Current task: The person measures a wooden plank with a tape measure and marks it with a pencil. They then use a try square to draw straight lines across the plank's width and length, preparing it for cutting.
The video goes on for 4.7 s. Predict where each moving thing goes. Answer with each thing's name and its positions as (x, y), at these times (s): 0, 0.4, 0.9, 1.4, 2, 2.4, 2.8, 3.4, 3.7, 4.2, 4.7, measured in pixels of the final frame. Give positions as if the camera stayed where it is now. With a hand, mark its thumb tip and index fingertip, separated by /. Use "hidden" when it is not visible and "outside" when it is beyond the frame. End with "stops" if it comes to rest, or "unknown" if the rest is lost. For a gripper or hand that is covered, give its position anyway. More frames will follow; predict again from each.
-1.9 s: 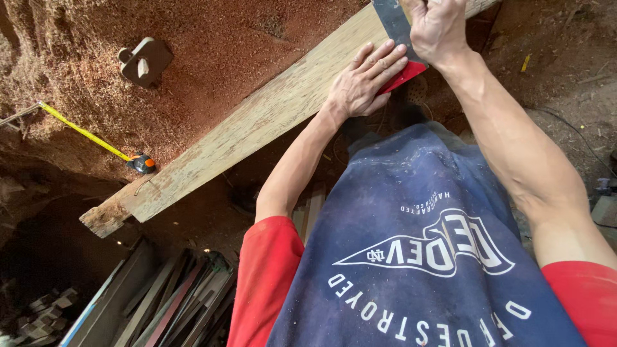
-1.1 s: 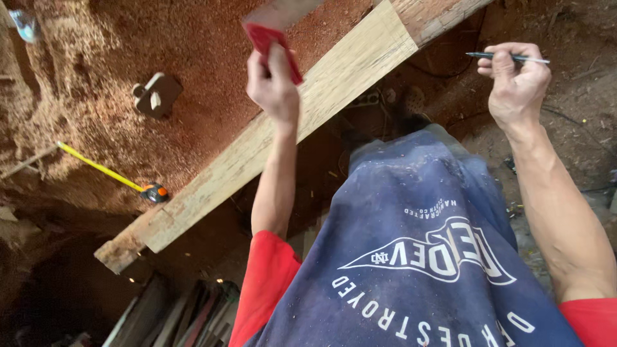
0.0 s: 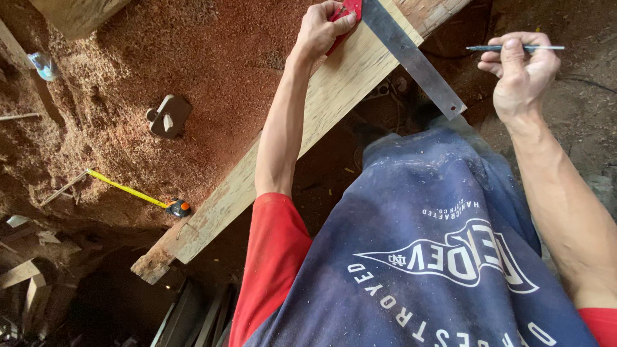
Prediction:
try square with red handle: (395, 40) (394, 41) (393, 40) (385, 31) (322, 79) (273, 188) (245, 235) (235, 289) (167, 266) (176, 241) (189, 246)
dark marking pen: (516, 48) (495, 46) (443, 22) (398, 4) (414, 59) (287, 163) hidden hidden hidden hidden (161, 221)
black and orange tape measure: (178, 208) (178, 208) (178, 208) (178, 208) (178, 208) (178, 208) (178, 208) (161, 218) (181, 237) (112, 184) hidden
left hand: (355, 17)/(349, 20) (354, 18)/(348, 20) (354, 19)/(348, 17) (353, 18)/(347, 16) (302, 120)/(304, 116) (287, 217)/(292, 213) (263, 259)/(267, 255) (239, 272)/(246, 277) (162, 260)/(168, 258) (191, 265)/(203, 254) (197, 252)/(205, 243)
right hand: (511, 39)/(505, 43) (490, 37)/(485, 37) (434, 14)/(427, 18) (395, 1)/(392, 5) (409, 57)/(414, 34) (280, 162)/(278, 156) (188, 213)/(195, 207) (168, 228)/(162, 211) (180, 245)/(175, 234) (124, 189)/(127, 183) (144, 218)/(155, 221)

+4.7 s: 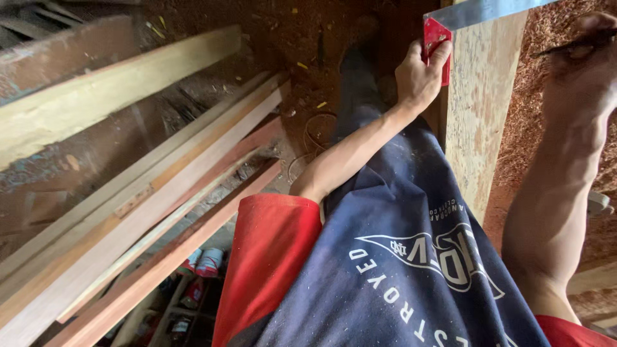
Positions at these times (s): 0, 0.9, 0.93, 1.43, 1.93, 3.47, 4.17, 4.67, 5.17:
try square with red handle: (468, 13) (469, 11) (470, 11) (473, 10) (477, 7) (482, 5) (475, 1) (473, 1) (479, 2)
dark marking pen: (574, 46) outside outside outside outside hidden outside outside hidden
right hand: outside/(590, 45) outside outside outside outside unknown

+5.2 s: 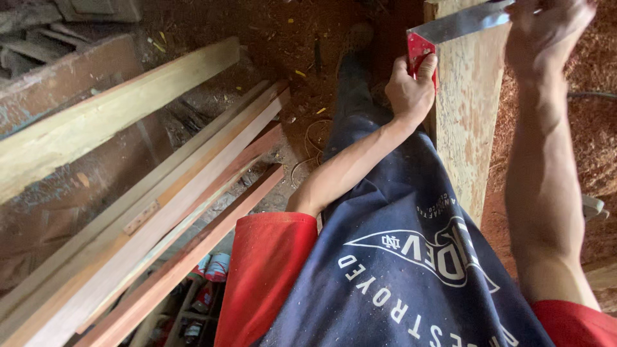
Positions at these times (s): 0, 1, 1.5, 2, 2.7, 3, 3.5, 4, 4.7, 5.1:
try square with red handle: (458, 25) (457, 41) (464, 24) (468, 22) (465, 22) (466, 22) (445, 34) (544, 33) (464, 285) (457, 284)
dark marking pen: hidden hidden (551, 24) (559, 20) (598, 16) (608, 0) outside (603, 86) (426, 302) (418, 300)
long wooden plank: (465, 169) (465, 169) (465, 169) (465, 169) (465, 169) (465, 169) (465, 169) (465, 169) (467, 271) (477, 270)
left hand: (433, 55)/(420, 62) (500, 110)/(492, 76) (533, 87)/(519, 15) (540, 79)/(519, 14) (537, 71)/(515, 15) (538, 69)/(519, 15) (504, 73)/(510, 40) (535, 128)/(558, 102) (445, 250)/(478, 260) (469, 265)/(490, 258)
right hand: outside (502, 79)/(498, 74) (536, 24)/(528, 24) (536, 23)/(531, 24) outside/(573, 2) outside outside (565, 77)/(583, 94) (433, 293)/(426, 302) (427, 293)/(421, 301)

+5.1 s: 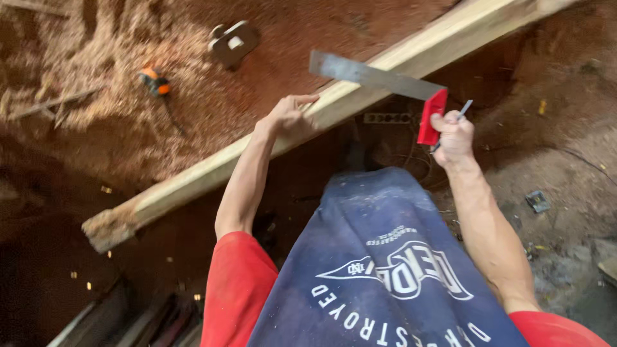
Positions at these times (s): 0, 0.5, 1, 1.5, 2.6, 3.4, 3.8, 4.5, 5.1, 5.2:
try square with red handle: (397, 84) (381, 69) (409, 29) (499, 2) outside outside outside outside outside outside
dark marking pen: (453, 124) (434, 105) (451, 83) (515, 82) outside outside outside outside outside outside
long wooden plank: (313, 118) (318, 101) (326, 86) (331, 98) (398, 45) stops
left hand: (316, 125)/(316, 92) (295, 125)/(265, 110) (313, 116)/(288, 70) (326, 129)/(312, 76) outside outside stops
right hand: (434, 115)/(451, 122) (418, 97)/(434, 102) (436, 70)/(452, 80) (501, 58)/(514, 77) outside outside outside outside outside outside

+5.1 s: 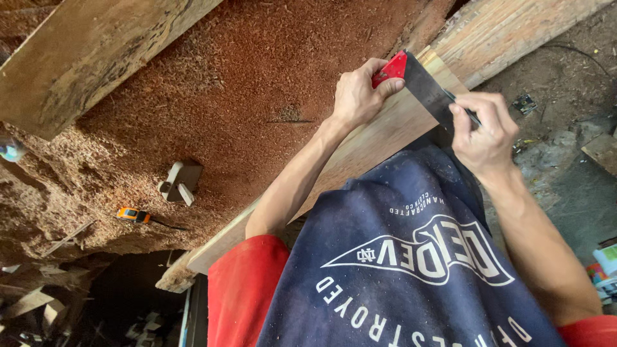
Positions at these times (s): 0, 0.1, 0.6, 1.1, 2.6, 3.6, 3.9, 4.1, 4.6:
try square with red handle: (424, 87) (426, 88) (429, 83) (428, 81) (404, 105) (432, 94) stops
dark marking pen: (467, 111) (483, 125) (495, 103) (483, 95) (468, 146) (496, 131) (495, 131) (496, 132) (523, 130)
left hand: (404, 83)/(389, 66) (404, 83)/(389, 67) (408, 80)/(393, 64) (408, 79)/(392, 62) (426, 157)/(421, 150) (433, 160)/(452, 124) stops
right hand: (457, 105)/(463, 105) (471, 118)/(477, 118) (480, 93)/(483, 93) (466, 85)/(468, 84) (437, 152)/(456, 160) (462, 128)/(476, 143) (461, 126)/(475, 142) (461, 126)/(476, 142) (523, 117)/(507, 119)

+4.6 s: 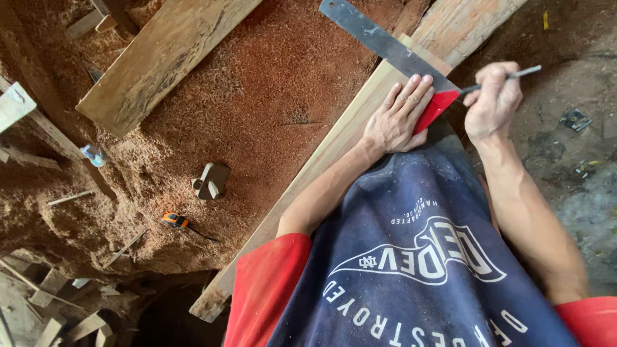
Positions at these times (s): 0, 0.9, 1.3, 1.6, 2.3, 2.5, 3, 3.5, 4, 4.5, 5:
try square with red handle: (405, 60) (386, 94) (250, 220) (264, 287) (281, 292) (265, 289) (230, 283) (229, 285) (231, 284) stops
dark marking pen: (499, 80) (498, 77) (360, 138) (300, 190) (260, 253) (252, 266) (210, 258) (214, 265) stops
left hand: (425, 132)/(430, 87) (401, 150)/(398, 122) (278, 230)/(260, 232) (291, 290)/(282, 292) (293, 281)/(284, 283) (271, 280)/(261, 283) (223, 266)/(210, 288) (224, 262)/(215, 283) (225, 260)/(215, 279) stops
right hand: (494, 67)/(482, 74) (499, 73)/(500, 69) (356, 135)/(356, 138) (291, 189)/(296, 189) (293, 278)/(294, 276) (261, 270)/(262, 270) (218, 257)/(216, 261) (222, 269)/(216, 268) stops

